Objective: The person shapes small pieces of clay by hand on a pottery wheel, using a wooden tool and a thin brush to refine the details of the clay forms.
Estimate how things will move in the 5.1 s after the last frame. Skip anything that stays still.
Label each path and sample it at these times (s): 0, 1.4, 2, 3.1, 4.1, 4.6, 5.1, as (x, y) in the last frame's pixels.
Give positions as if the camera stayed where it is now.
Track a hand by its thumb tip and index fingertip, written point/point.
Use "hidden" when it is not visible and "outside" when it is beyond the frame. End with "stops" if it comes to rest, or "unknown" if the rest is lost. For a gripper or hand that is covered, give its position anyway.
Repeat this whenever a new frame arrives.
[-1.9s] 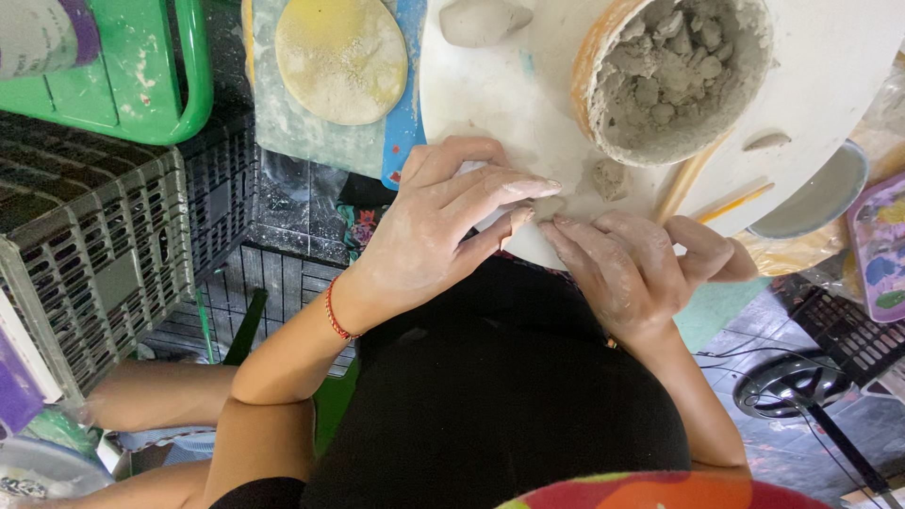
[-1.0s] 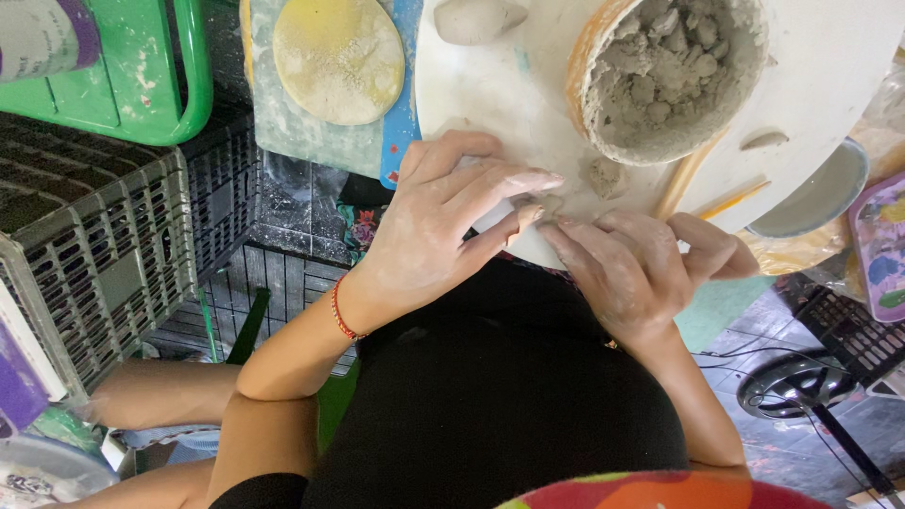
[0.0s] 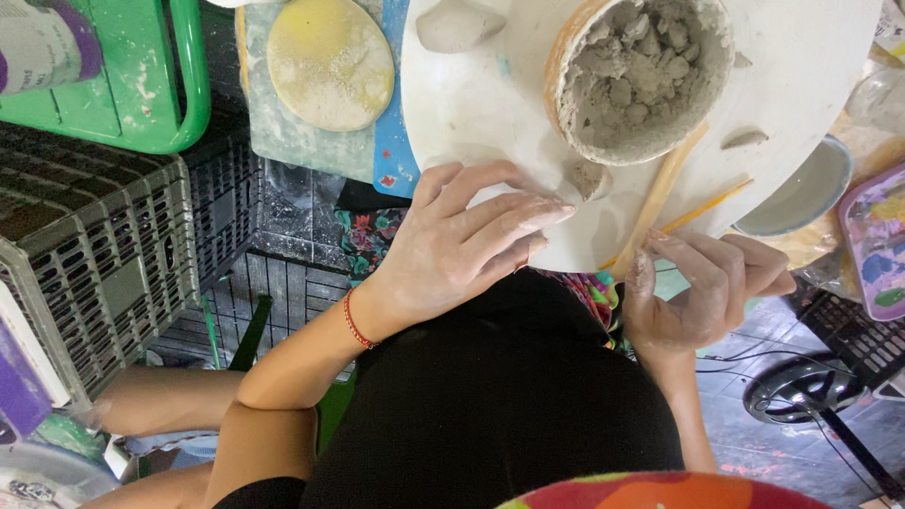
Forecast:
small gray clay piece: hidden (540, 217) hidden (528, 216) (551, 247) stops
left hand: (533, 242)/(567, 202) (516, 236)/(539, 196) (512, 230)/(529, 188) (517, 248)/(533, 184) (523, 262)/(553, 223) (520, 262)/(546, 226) (519, 266)/(543, 230)
right hand: (634, 243)/(657, 245) (558, 223)/(573, 219) (596, 236)/(613, 242) (545, 244)/(551, 237) (563, 256)/(586, 251) (560, 258)/(585, 254) (554, 254)/(583, 254)

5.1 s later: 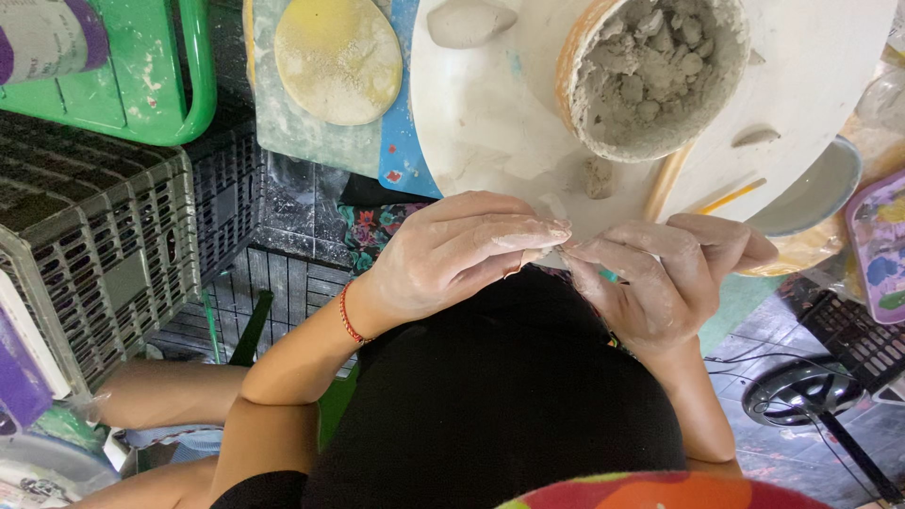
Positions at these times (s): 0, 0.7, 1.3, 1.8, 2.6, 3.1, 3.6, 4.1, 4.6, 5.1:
small gray clay piece: (556, 250) (553, 255) (540, 238) (542, 218) (565, 215) (569, 225) (588, 230) stops
thin yellow brush: (717, 204) (717, 204) (717, 204) (753, 193) outside (881, 227) (869, 314) (790, 286) (780, 276) (770, 271)
left hand: (525, 265)/(550, 229) (534, 267)/(554, 228) (541, 261)/(556, 223) (539, 240)/(555, 208) (568, 242)/(578, 196) (569, 247)/(581, 211) (581, 252)/(586, 189) (585, 256)/(583, 192) (588, 255)/(597, 168) (589, 258)/(587, 163)
right hand: (559, 254)/(589, 253) (559, 261)/(587, 254) (724, 231)/(740, 228) (659, 216)/(687, 220) (809, 255)/(818, 243) (781, 216)/(786, 207) (744, 291)/(741, 279) (696, 277)/(718, 261) (694, 268)/(710, 251) (690, 269)/(715, 254)

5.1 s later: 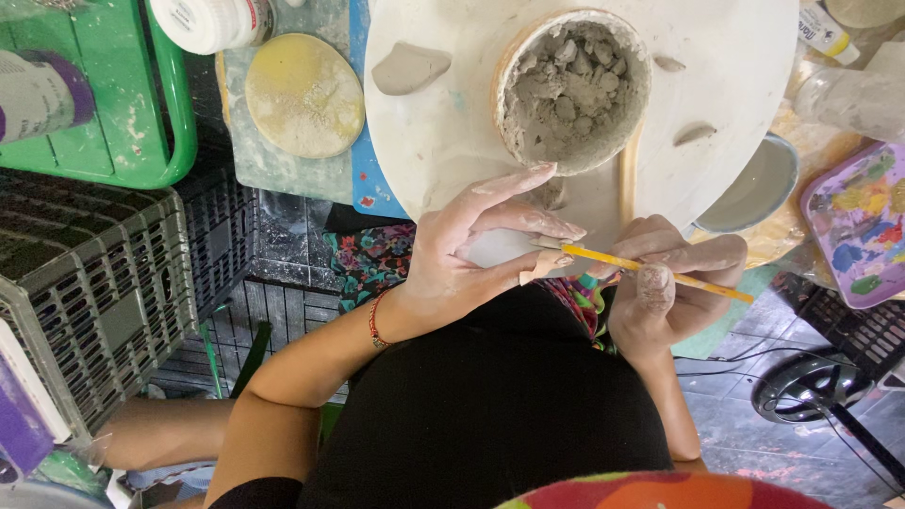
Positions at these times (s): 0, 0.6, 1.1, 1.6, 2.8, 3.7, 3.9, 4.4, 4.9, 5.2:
thin yellow brush: (653, 271) (654, 273) (655, 271) (663, 273) (653, 282) (668, 250) stops
left hand: (554, 267)/(541, 179) (553, 263)/(539, 175) (549, 256)/(535, 168) (553, 258)/(530, 172) (544, 252)/(522, 173) (546, 259)/(523, 176) (548, 256)/(531, 170) stops
right hand: (652, 271)/(676, 255) (654, 268)/(676, 255) (653, 273)/(681, 254) (662, 274)/(688, 255) (645, 281)/(664, 263) (585, 255)/(637, 263) (585, 245)/(637, 258) (585, 253)/(646, 258) (592, 247)/(650, 257) (590, 243)/(649, 258)

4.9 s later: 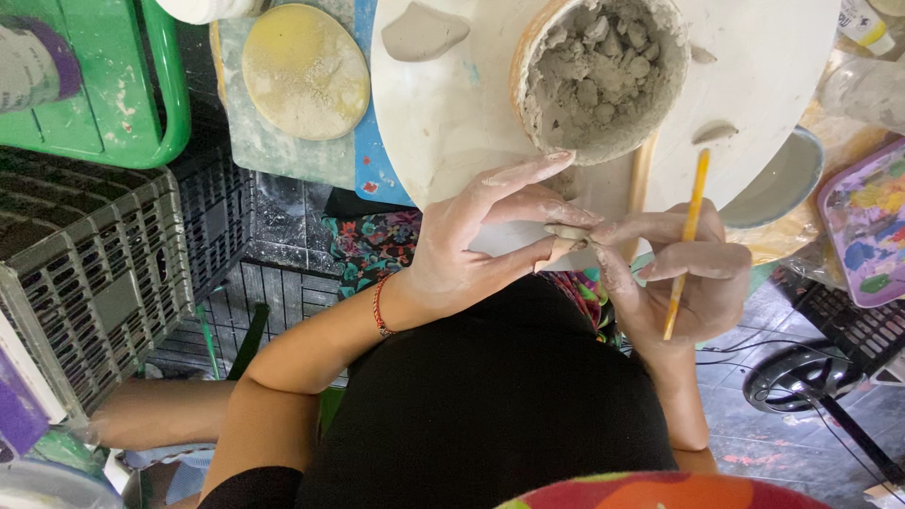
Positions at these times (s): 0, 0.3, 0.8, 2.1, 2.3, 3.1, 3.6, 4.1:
small gray clay piece: (568, 232) (567, 232) (555, 231) (558, 251) stops
thin yellow brush: (687, 242) (681, 243) (705, 234) (681, 311) (688, 311) (676, 318) (680, 314) (683, 320)
left hand: (562, 251)/(546, 168) (564, 250)/(550, 162) (551, 244)/(537, 150) (555, 260)/(546, 192) (549, 257)/(544, 193) stops
right hand: (603, 242)/(664, 254) (600, 238)/(662, 254) (636, 211)/(684, 240) (647, 298)/(663, 274) (654, 295)/(664, 280) (637, 287)/(638, 290) (643, 282)/(638, 291) (642, 277)/(637, 293)

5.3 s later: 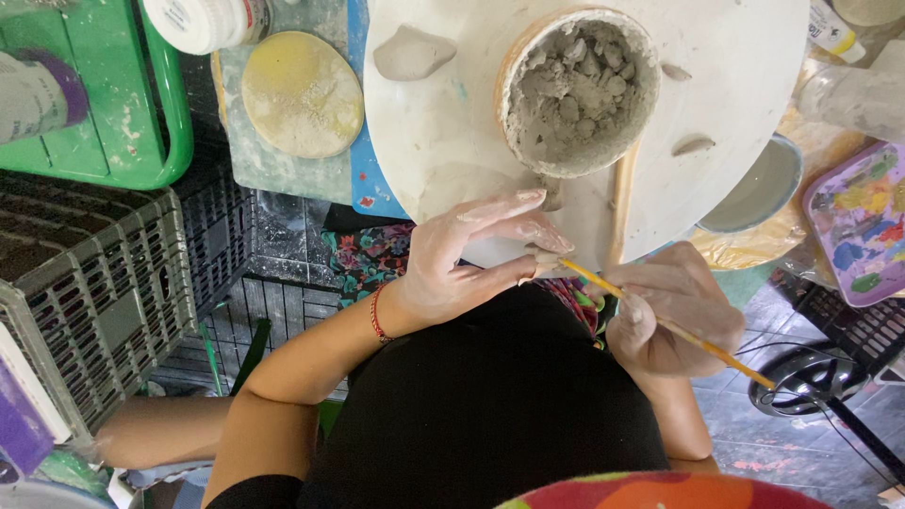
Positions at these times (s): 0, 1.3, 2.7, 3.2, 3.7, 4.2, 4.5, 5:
thin yellow brush: (663, 322) hidden (755, 268) (759, 263) (754, 256) (741, 257) (742, 260) (760, 267)
left hand: (546, 265)/(537, 192) (541, 264)/(537, 195) (542, 262)/(531, 195) (538, 263)/(525, 193) stops
right hand: (624, 291)/(619, 292) (650, 229)/(669, 217) (680, 256)/(702, 253) (688, 264)/(699, 257) (692, 265)/(699, 253) (673, 263)/(687, 252) (671, 257)/(682, 252) (702, 245)/(708, 246)

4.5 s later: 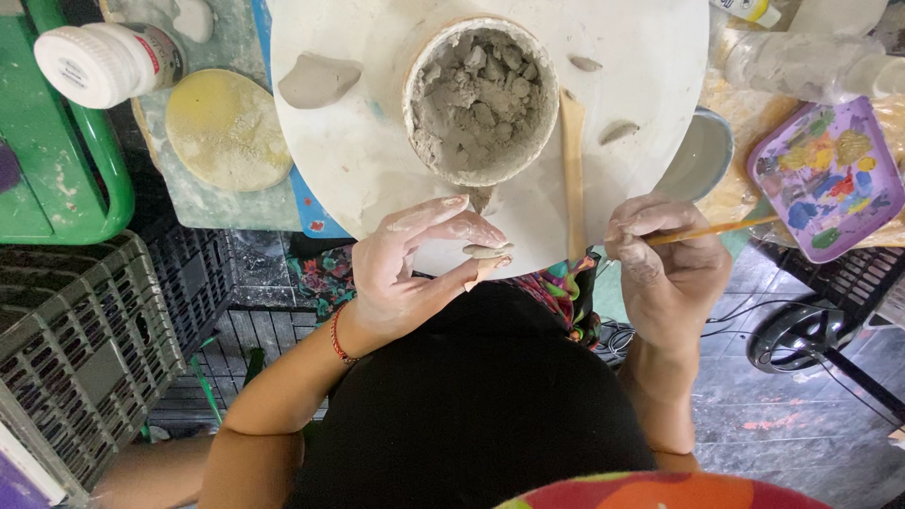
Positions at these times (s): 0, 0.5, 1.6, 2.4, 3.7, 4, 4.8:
small gray clay piece: (486, 252) (485, 253) (486, 252) (485, 249) (500, 264) stops
thin yellow brush: (690, 235) (707, 239) (709, 161) (736, 175) (581, 333) (579, 332) (590, 330)
left hand: (485, 266)/(457, 196) (486, 267)/(456, 201) (487, 263)/(460, 197) (484, 259)/(455, 196) (498, 279)/(483, 212) (498, 275)/(482, 213) (501, 277)/(481, 219)
right hand: (623, 241)/(635, 234) (649, 225)/(657, 225) (677, 174)/(695, 159) (694, 171)/(704, 157) (525, 272)/(540, 269) (523, 273)/(540, 268) (517, 284)/(539, 266)

